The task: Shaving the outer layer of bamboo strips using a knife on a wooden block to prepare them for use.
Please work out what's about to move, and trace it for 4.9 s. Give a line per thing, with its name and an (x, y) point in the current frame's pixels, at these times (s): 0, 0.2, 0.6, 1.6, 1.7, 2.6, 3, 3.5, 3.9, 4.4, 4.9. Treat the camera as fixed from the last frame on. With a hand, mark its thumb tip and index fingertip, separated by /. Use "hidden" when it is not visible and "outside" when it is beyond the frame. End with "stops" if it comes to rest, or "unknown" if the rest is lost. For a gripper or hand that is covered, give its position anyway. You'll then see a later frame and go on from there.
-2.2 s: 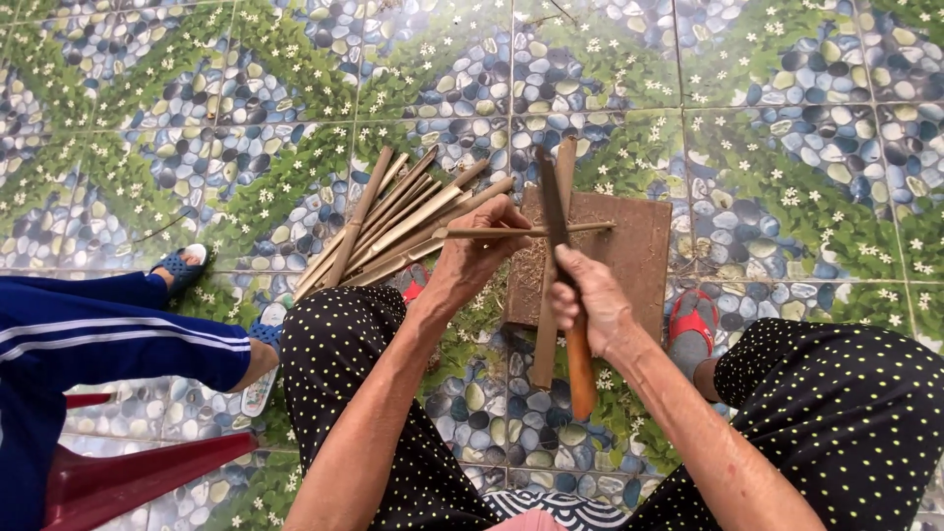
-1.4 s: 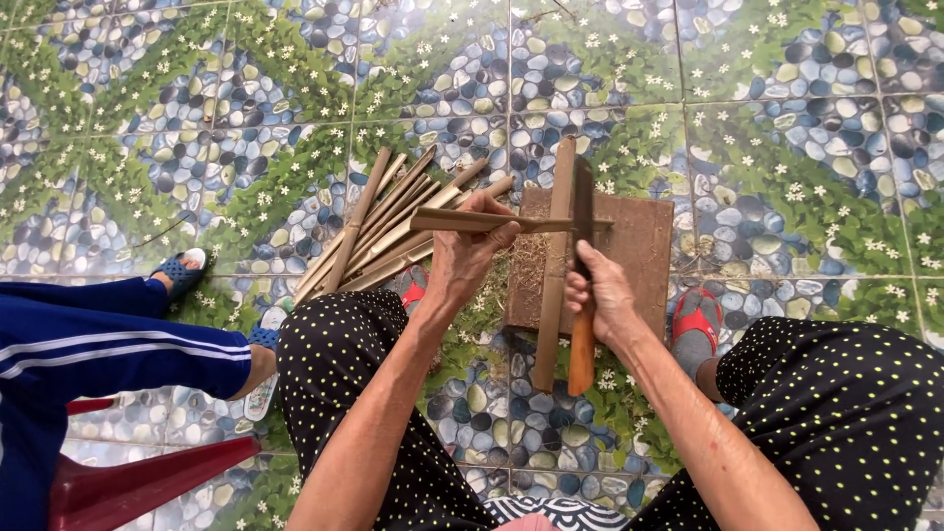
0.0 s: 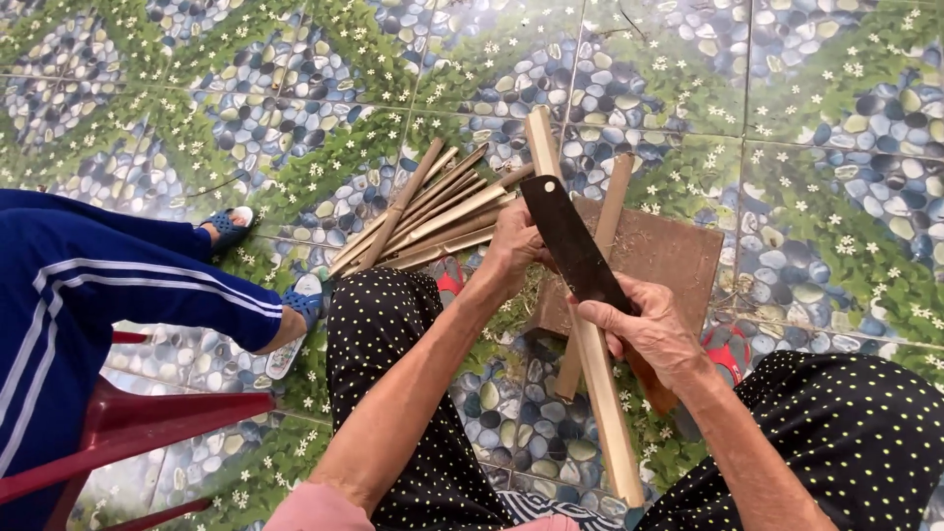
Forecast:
cleaver knife with orange wooden handle: (605, 295) (603, 287) (660, 265) (641, 271) (638, 273) (608, 278) (598, 276) (610, 273) stops
split bamboo strip: (581, 302) (591, 307) (611, 298) (598, 226) (599, 227) (597, 228) (595, 227) (597, 227) (596, 227) (595, 230) (593, 235)
left hand: (562, 209)/(562, 224) (572, 217)/(575, 234) (588, 299)/(605, 270) (559, 210)/(553, 198) (563, 210)/(555, 199) (557, 218)/(549, 207) (564, 213)/(556, 200) (573, 210)/(562, 198) (567, 214)/(561, 201) (579, 222)/(570, 211) (581, 227)/(574, 219)
right hand: (576, 306)/(582, 298) (579, 302)/(581, 290) (637, 253)/(642, 231) (639, 249)/(630, 253) (637, 246)/(626, 254) (607, 242)/(599, 263) (592, 243)/(583, 263) (607, 240)/(606, 258) (601, 239)/(596, 258) stops

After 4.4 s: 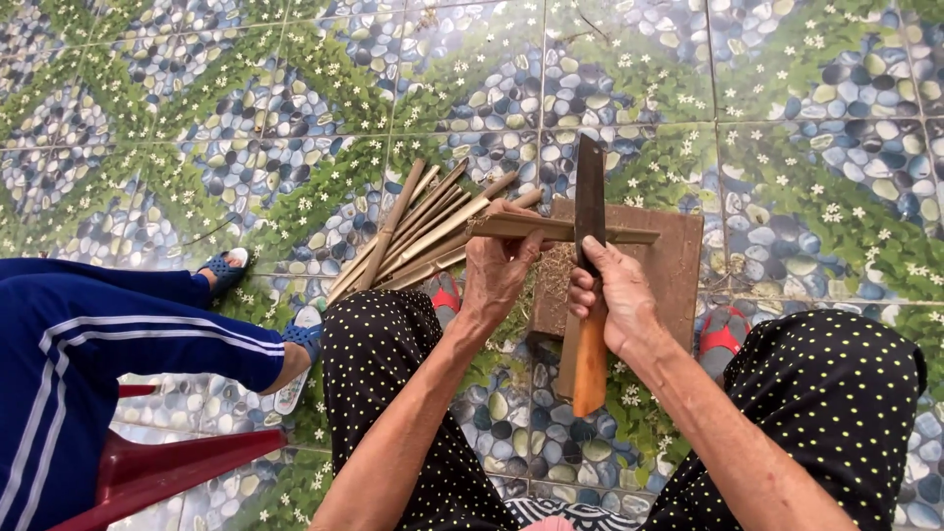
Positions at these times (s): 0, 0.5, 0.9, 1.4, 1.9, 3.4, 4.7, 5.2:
cleaver knife with orange wooden handle: (588, 268) (588, 275) (579, 282) (535, 306) (599, 275) (634, 285) (630, 288) (628, 291)
split bamboo strip: (563, 230) (564, 235) (566, 237) (570, 237) (566, 234) (562, 282) (528, 219) (527, 216)
left hand: (546, 224)/(537, 215) (550, 228)/(543, 222) (557, 227)/(552, 222) (542, 267)/(543, 252) (553, 228)/(546, 223) (588, 271)/(600, 259) (486, 204)/(488, 199) (497, 202)/(493, 191)
right hand: (585, 236)/(579, 257) (581, 240)/(577, 262) (573, 247)/(565, 270) (532, 273)/(518, 313) (598, 244)/(585, 260) (579, 283)/(584, 270) (627, 270)/(622, 268) (632, 268)/(619, 278)

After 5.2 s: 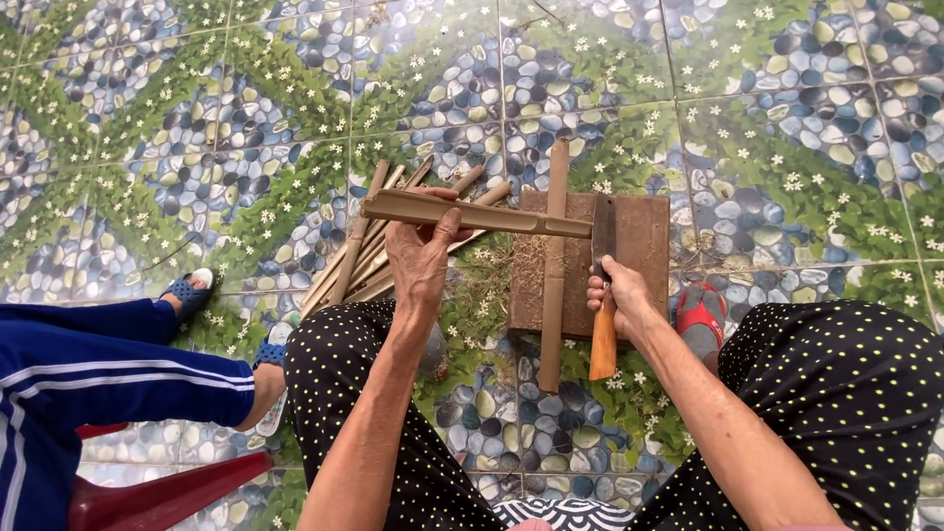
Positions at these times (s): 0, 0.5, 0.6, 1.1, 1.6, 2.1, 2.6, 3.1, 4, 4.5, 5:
cleaver knife with orange wooden handle: (603, 280) (587, 283) (579, 282) (593, 275) (566, 275) (583, 293) (591, 281) (588, 281) (578, 266) (578, 250) (655, 243)
split bamboo strip: (490, 218) (488, 217) (486, 217) (492, 221) (503, 224) (501, 220) (497, 223) (487, 217) (488, 222) (532, 247) (610, 248)
left hand: (458, 207)/(453, 194) (453, 210)/(446, 199) (453, 206)/(449, 197) (480, 212)/(479, 200) (482, 214)/(482, 204) (480, 208)/(479, 191) (487, 222)/(475, 217) (475, 210)/(471, 199) (500, 222)/(498, 208) (539, 243)/(536, 236) (582, 314)/(588, 238)
right hand: (605, 257)/(593, 268) (583, 255)/(575, 274) (575, 254)/(566, 273) (593, 251)/(584, 266) (563, 242)/(558, 265) (575, 259)/(568, 278) (584, 254)/(573, 265) (583, 254)/(575, 268) (565, 256)/(565, 255) (539, 261)/(558, 293) (644, 199)/(658, 223)

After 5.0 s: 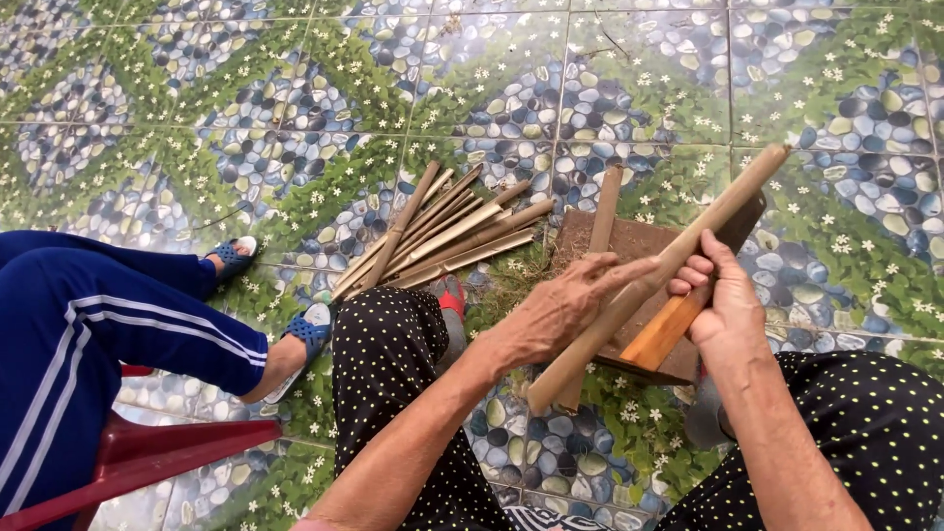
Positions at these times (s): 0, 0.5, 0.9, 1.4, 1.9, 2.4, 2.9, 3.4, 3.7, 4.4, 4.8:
cleaver knife with orange wooden handle: (704, 274) (681, 281) (673, 298) (646, 310) (593, 298) (594, 302) (599, 311) (601, 306) (585, 304) (644, 291) (620, 308)
split bamboo strip: (659, 271) (626, 255) (556, 234) (551, 240) (553, 238) (555, 239) (555, 243) (558, 244) (557, 244) (551, 244) (547, 261)
left hand: (624, 330)/(644, 256) (639, 278)/(628, 258) (557, 219)/(546, 217) (561, 229)/(542, 226) (558, 228)/(541, 227) (562, 229)/(544, 228) (562, 233)/(545, 230) (563, 234)/(546, 233) (564, 232)/(547, 230) (552, 223)/(553, 217) (522, 202)/(527, 203)
right hand: (699, 230)/(709, 255) (683, 243)/(685, 258) (677, 282)/(673, 282) (650, 289)/(645, 295) (586, 268)/(589, 286) (590, 271)/(590, 291) (598, 282)/(591, 301) (602, 275)/(596, 297) (582, 268)/(580, 292) (629, 276)/(628, 284) (588, 319)/(601, 304)

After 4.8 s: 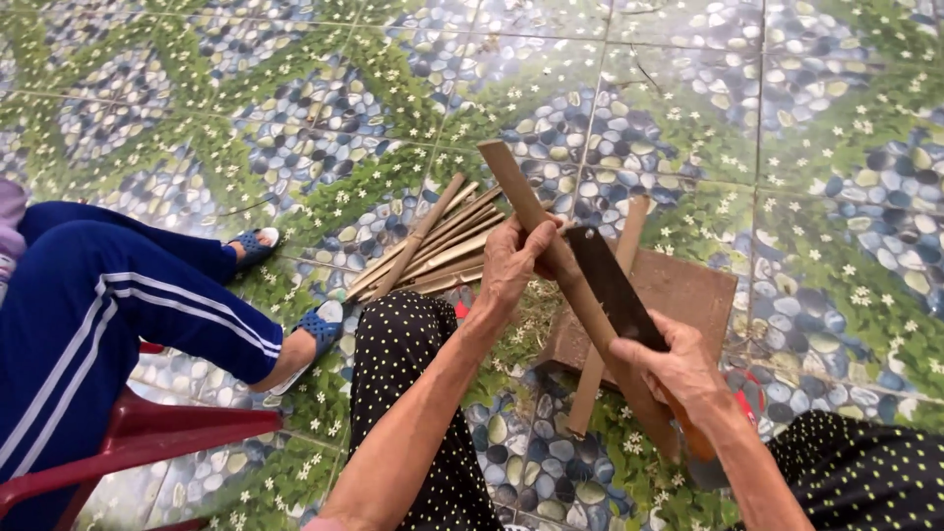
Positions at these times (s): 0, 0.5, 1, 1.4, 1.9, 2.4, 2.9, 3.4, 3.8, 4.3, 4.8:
cleaver knife with orange wooden handle: (640, 336) (660, 353) (676, 346) (633, 333) (692, 305) (703, 293) (696, 295) (730, 272) (695, 290) (777, 247) (670, 298)
split bamboo strip: (572, 283) (579, 315) (600, 309) (574, 291) (571, 312) (577, 325) (573, 322) (590, 328) (588, 324) (594, 341) (580, 308)
left hand: (555, 223)/(559, 224) (474, 189)/(480, 186) (458, 180)/(458, 174) (585, 259)/(579, 245) (606, 276)/(619, 257) (614, 299)/(621, 265) (596, 274)/(608, 257) (618, 294)/(639, 272) (611, 280)/(624, 264) (623, 305)/(640, 286) (591, 266)/(603, 253)
right hand: (607, 344)/(621, 331) (640, 368)/(635, 359) (659, 364)/(654, 352) (613, 329)/(618, 340) (661, 295)/(653, 261) (668, 279)/(673, 244) (654, 282)/(663, 242) (701, 256)/(707, 229) (667, 281)/(668, 245) (757, 233)/(761, 212) (641, 296)/(644, 255)

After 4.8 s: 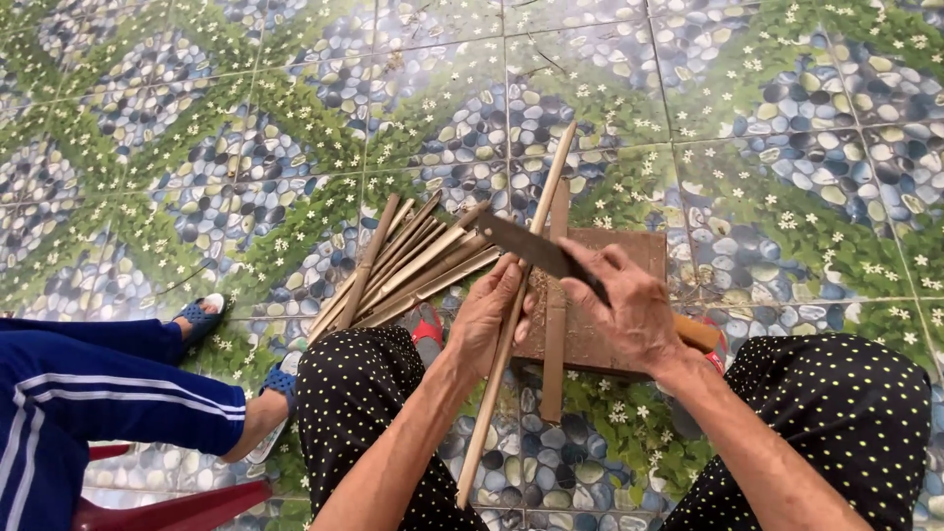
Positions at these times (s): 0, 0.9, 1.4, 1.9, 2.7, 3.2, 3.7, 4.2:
cleaver knife with orange wooden handle: (593, 280) (640, 240) (689, 201) (583, 288) (595, 271) (604, 271) (594, 277) (662, 229)
split bamboo strip: (516, 310) (532, 322) (531, 322) (513, 313) (523, 320) (523, 324) (524, 318) (544, 334)
left hand: (515, 268)/(527, 250) (558, 302)/(559, 257) (555, 296)/(564, 263) (534, 287)/(540, 261) (539, 293)/(540, 258) (545, 296)/(540, 257) (543, 291)/(545, 255) (565, 317)/(576, 270)
right hand: (565, 285)/(561, 244) (607, 239)/(613, 203) (684, 190)/(681, 173) (552, 293)/(549, 252) (571, 268)/(567, 239) (567, 264)/(571, 238) (565, 268)/(562, 242) (630, 217)/(636, 194)

